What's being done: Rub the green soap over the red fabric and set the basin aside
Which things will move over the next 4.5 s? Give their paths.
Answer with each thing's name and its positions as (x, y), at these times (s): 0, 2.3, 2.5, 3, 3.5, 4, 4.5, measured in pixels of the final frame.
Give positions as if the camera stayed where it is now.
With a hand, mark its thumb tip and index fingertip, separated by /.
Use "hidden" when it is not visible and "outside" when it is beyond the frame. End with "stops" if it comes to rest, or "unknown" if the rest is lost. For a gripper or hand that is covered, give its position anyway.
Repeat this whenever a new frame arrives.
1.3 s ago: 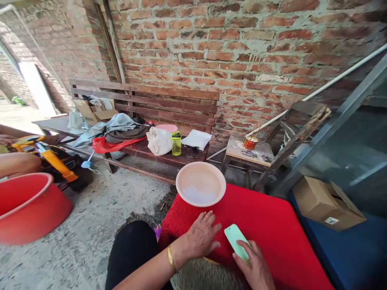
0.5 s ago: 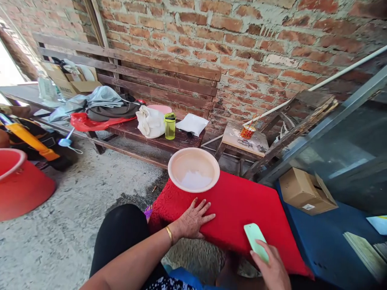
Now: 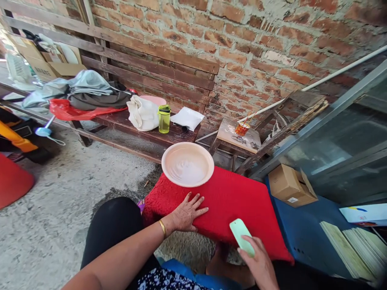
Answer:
mint green soap-shaped scrubber: (242, 236) (171, 195) (198, 199) (187, 206) (188, 200) (246, 208) (238, 195)
right hand: (242, 247)/(242, 237) (170, 203)/(171, 196) (196, 205)/(200, 198) (188, 214)/(188, 206) (189, 209)/(189, 202) (245, 212)/(245, 209) (237, 201)/(237, 196)

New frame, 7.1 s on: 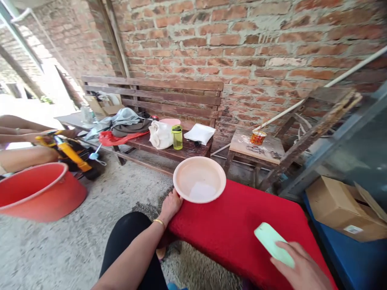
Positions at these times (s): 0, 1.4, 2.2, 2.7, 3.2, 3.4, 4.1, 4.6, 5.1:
mint green soap-shaped scrubber: hidden (310, 216) (294, 229) (231, 195) (322, 237) (308, 228) (326, 242) (291, 227) hidden

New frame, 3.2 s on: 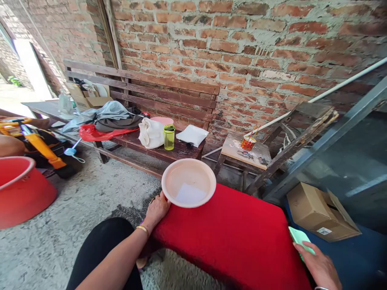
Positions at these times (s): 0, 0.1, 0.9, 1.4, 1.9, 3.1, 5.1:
mint green soap-shaped scrubber: (302, 241) (290, 232) (305, 246) (275, 231) hidden (175, 211) (225, 249)
right hand: (298, 239)/(298, 242) (288, 234)/(288, 235) (300, 243)/(305, 245) (274, 237)/(275, 232) unknown

